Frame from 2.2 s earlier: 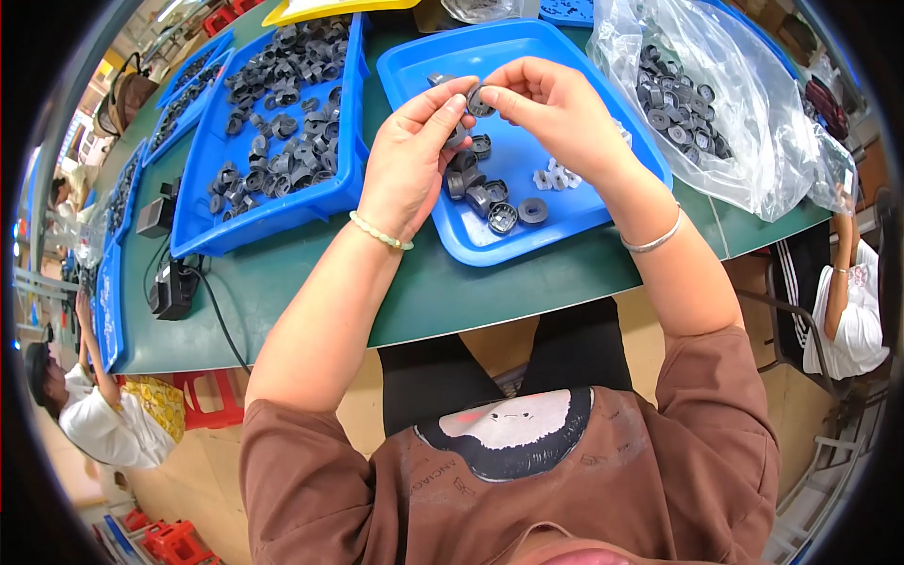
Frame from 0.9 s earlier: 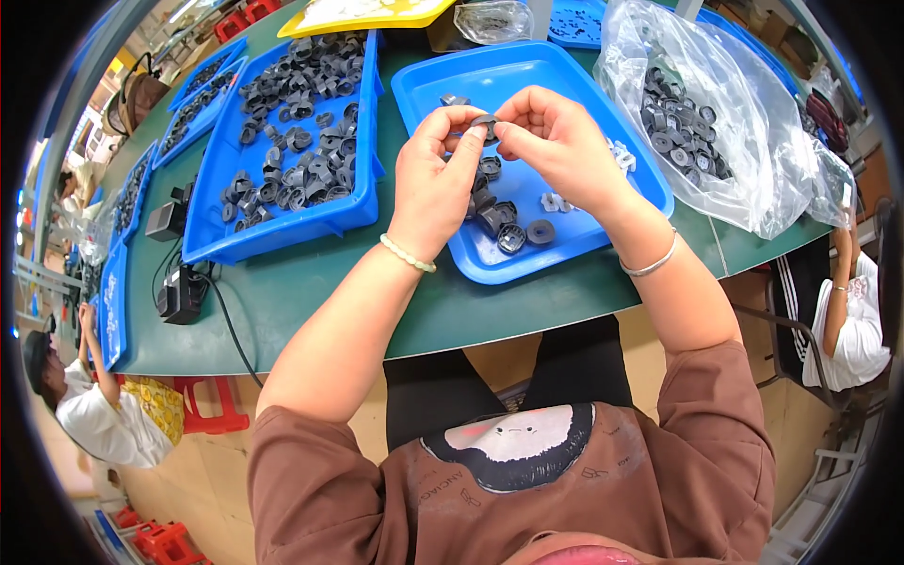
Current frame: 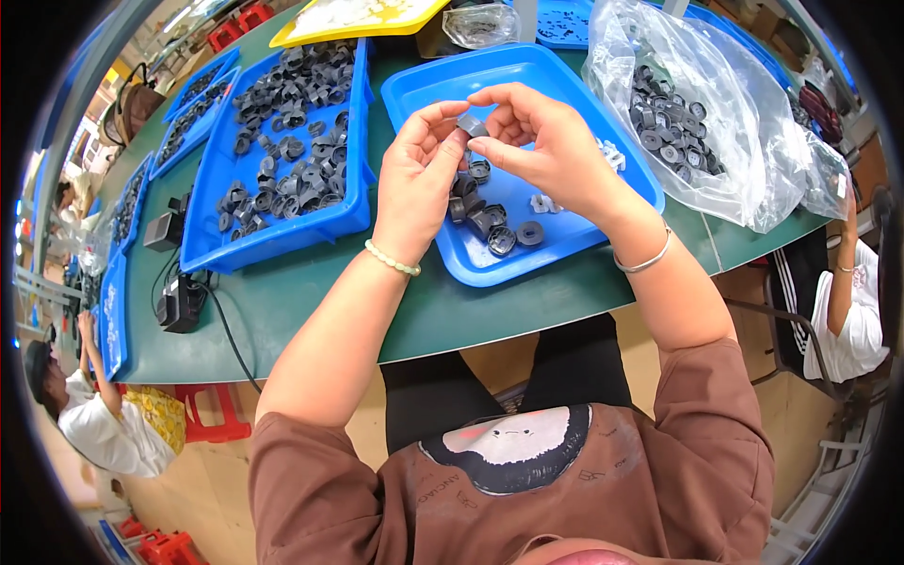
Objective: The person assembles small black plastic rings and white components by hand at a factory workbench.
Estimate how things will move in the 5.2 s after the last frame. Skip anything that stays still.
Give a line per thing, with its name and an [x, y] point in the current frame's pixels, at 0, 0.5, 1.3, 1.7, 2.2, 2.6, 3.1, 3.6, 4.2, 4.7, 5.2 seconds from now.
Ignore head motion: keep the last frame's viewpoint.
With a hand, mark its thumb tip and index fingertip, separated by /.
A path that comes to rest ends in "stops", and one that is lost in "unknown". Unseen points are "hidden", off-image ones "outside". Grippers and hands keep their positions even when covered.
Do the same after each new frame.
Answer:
black plastic ring: hidden hidden [445, 159] [463, 137] [480, 134] [482, 141] [479, 141] [475, 133] [471, 143] [480, 136] [473, 146]
small white plastic insert: hidden hidden hidden hidden [506, 116] [487, 137] [479, 142] hidden hidden hidden hidden
left hand: [470, 134]/[468, 113] [474, 138]/[473, 116] [457, 128]/[473, 117] [478, 148]/[484, 116] [488, 153]/[480, 100] [492, 161]/[481, 106] [490, 161]/[474, 107] [473, 139]/[466, 106] [477, 151]/[479, 128] [471, 149]/[481, 119] [465, 142]/[468, 122]
right hand: [481, 142]/[480, 116] [481, 155]/[490, 128] [651, 85]/[652, 73] [556, 160]/[554, 149] [512, 121]/[504, 119] [500, 131]/[499, 123] [492, 135]/[497, 121] [484, 131]/[484, 118] [485, 145]/[482, 131] [488, 145]/[490, 135] [483, 166]/[492, 139]

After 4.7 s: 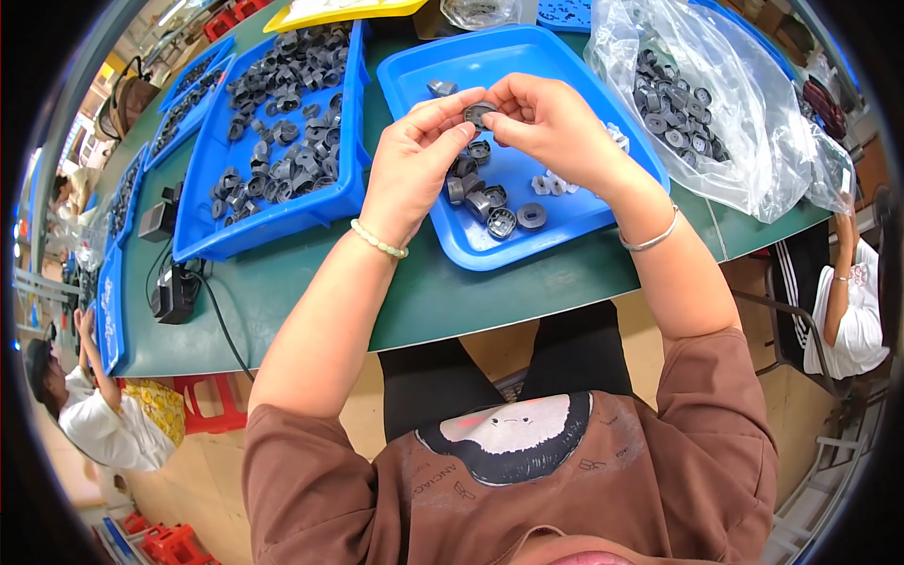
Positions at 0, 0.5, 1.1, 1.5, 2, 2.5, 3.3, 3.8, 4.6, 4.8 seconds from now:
black plastic ring: hidden hidden hidden hidden [476, 168] [460, 124] [481, 128] [472, 101] [480, 110] [485, 110]
black plastic ring: hidden hidden hidden hidden [496, 164] [495, 117] [520, 164] stops
small white plastic insert: hidden hidden hidden hidden hidden [498, 100] [484, 108] [481, 94] [480, 110] [485, 110]
left hand: [471, 129]/[482, 98] [465, 120]/[468, 101] [466, 111]/[483, 95] [492, 169]/[497, 142] [489, 177]/[488, 155] [498, 139]/[482, 121] [495, 146]/[487, 108] [470, 110]/[471, 79] [471, 119]/[478, 93] [476, 123]/[480, 93]
right hand: [489, 125]/[491, 115] [484, 145]/[493, 118] [490, 118]/[481, 106] [678, 70]/[682, 56] [551, 126]/[546, 111] [508, 102]/[504, 95] [495, 109]/[493, 105] [502, 96]/[502, 91] [494, 109]/[501, 109] [494, 104]/[503, 101]

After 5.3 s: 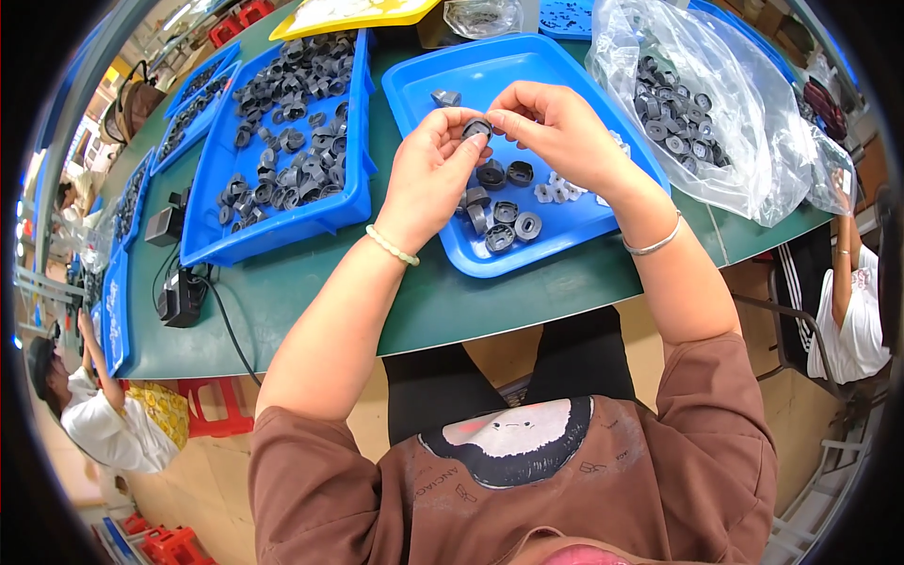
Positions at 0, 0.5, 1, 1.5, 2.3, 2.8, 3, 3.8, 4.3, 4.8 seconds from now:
black plastic ring: [490, 174] [490, 174] [490, 174] [490, 174] [490, 174] [497, 183] [483, 171] [484, 124] [477, 123] [474, 123]
black plastic ring: [520, 174] [520, 174] [520, 174] [520, 174] [520, 174] [525, 181] [518, 156] [537, 167] stops
small white plastic insert: hidden hidden hidden hidden hidden hidden [528, 133] [488, 121] [478, 125] hidden
left hand: [485, 137]/[485, 118] [480, 131]/[487, 115] [477, 132]/[478, 107] [468, 125]/[477, 107] [516, 189]/[522, 151] [512, 193]/[512, 178] [505, 177]/[505, 162] [489, 145]/[479, 112] [486, 140]/[473, 110] [472, 126]/[471, 111]
right hand: [494, 121]/[496, 125] [494, 127]/[499, 125] [496, 131]/[503, 122] [481, 149]/[489, 123] [668, 68]/[670, 52] [563, 168]/[557, 154] [533, 142]/[525, 131] [502, 117]/[508, 120] [490, 123]/[500, 122] [487, 122]/[493, 119]

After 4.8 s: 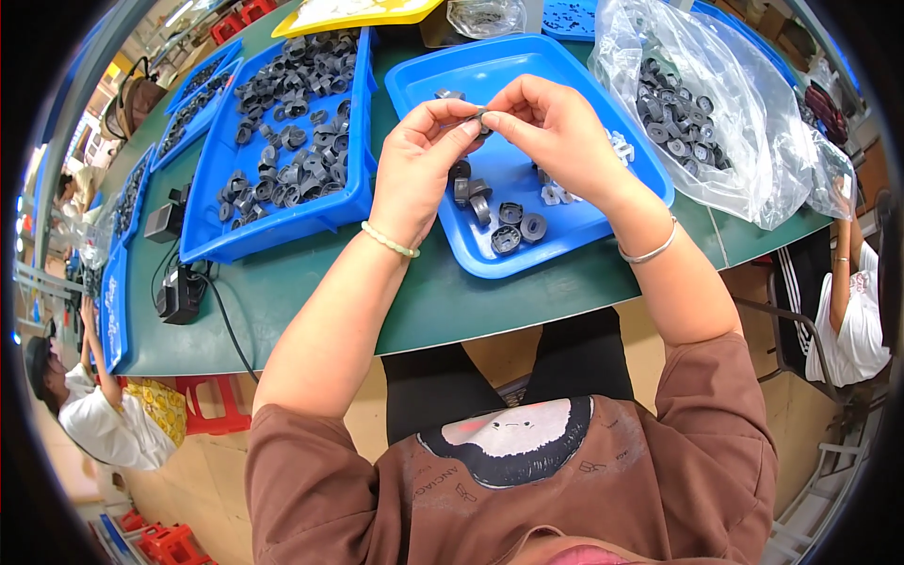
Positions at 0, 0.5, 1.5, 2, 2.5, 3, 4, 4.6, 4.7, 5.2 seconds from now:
black plastic ring: [541, 171] [541, 171] [541, 171] [541, 171] [541, 171] [541, 171] hidden [484, 130] stops
small white plastic insert: hidden hidden hidden hidden hidden hidden hidden [517, 126] [506, 140] [503, 111]
left hand: [475, 126]/[474, 110] [473, 126]/[475, 106] [481, 130]/[495, 105] [480, 126]/[480, 100] [475, 129]/[477, 110] [480, 128]/[479, 101] [526, 188]/[538, 169] [474, 132]/[500, 110] [469, 137]/[497, 106] [486, 125]/[497, 100]
right hand: [491, 121]/[496, 118] [492, 130]/[496, 124] [495, 129]/[491, 122] [496, 117]/[496, 108] [489, 154]/[502, 124] [504, 108]/[494, 111] [594, 165]/[589, 149] [528, 128]/[521, 121] [517, 136]/[512, 131] [517, 112]/[513, 110]

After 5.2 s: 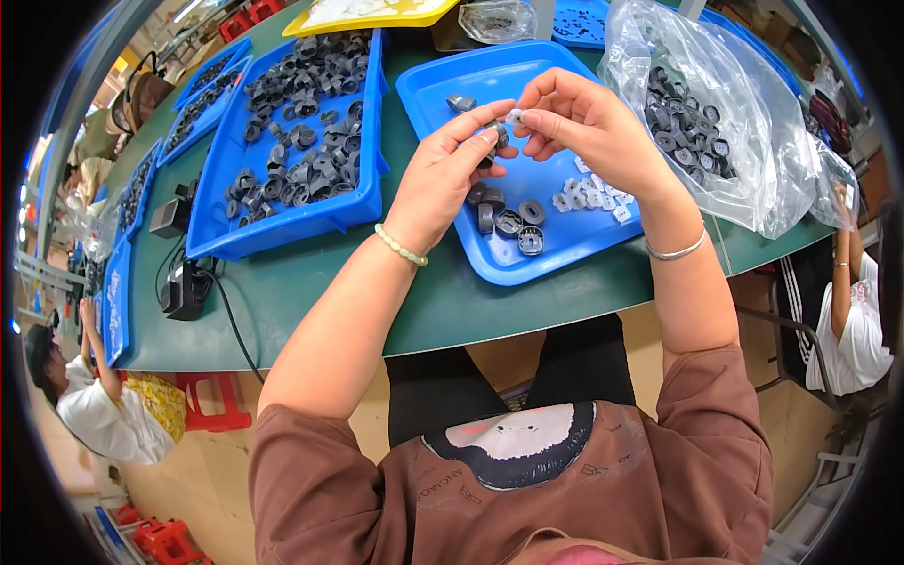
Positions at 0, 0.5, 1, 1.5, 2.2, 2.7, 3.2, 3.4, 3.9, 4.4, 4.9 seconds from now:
black plastic ring: [496, 134] [497, 133] [499, 116] [500, 131] [508, 126] [506, 124] [496, 136] [500, 137] [509, 145] [504, 129] [504, 128]
black plastic ring: [483, 160] [483, 164] [478, 155] [475, 144] [481, 141] [478, 140] [468, 149] [471, 151] [468, 156] [455, 141] [454, 142]
small white plastic insert: [514, 117] [511, 126] [512, 127] [498, 127] [510, 127] [506, 126] hidden hidden hidden hidden hidden
left hand: [498, 131]/[508, 105] [501, 132]/[510, 110] [487, 119]/[495, 102] [505, 135]/[507, 107] [502, 144]/[502, 113] [501, 141]/[502, 112] [501, 146]/[499, 123] [503, 148]/[502, 126] [499, 153]/[497, 139] [491, 130]/[492, 117] [490, 130]/[488, 115]
right hand: [529, 118]/[524, 117] [525, 123]/[520, 111] [523, 126]/[519, 116] [519, 126]/[513, 119] [523, 122]/[524, 117] [515, 121]/[520, 117] [513, 140]/[510, 131] [515, 143]/[513, 132] [514, 156]/[517, 141] [508, 138]/[511, 129] [507, 128]/[498, 122]

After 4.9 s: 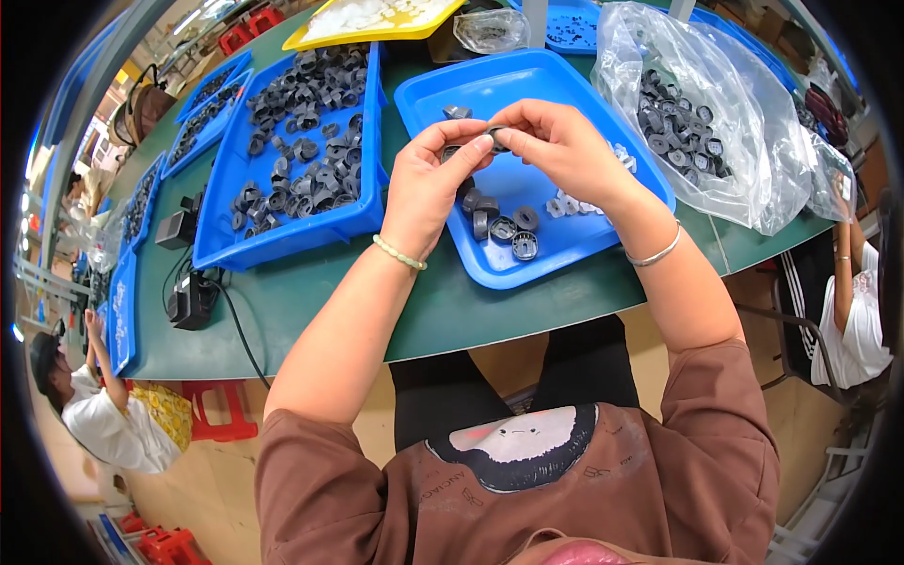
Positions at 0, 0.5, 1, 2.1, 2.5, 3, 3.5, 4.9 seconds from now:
right hand: [502, 137]/[493, 132] [503, 135]/[488, 131] [498, 132]/[486, 125] [513, 136]/[498, 129] [512, 151]/[507, 140] [503, 138]/[494, 134] [492, 161]/[501, 128] [497, 137]/[494, 131]

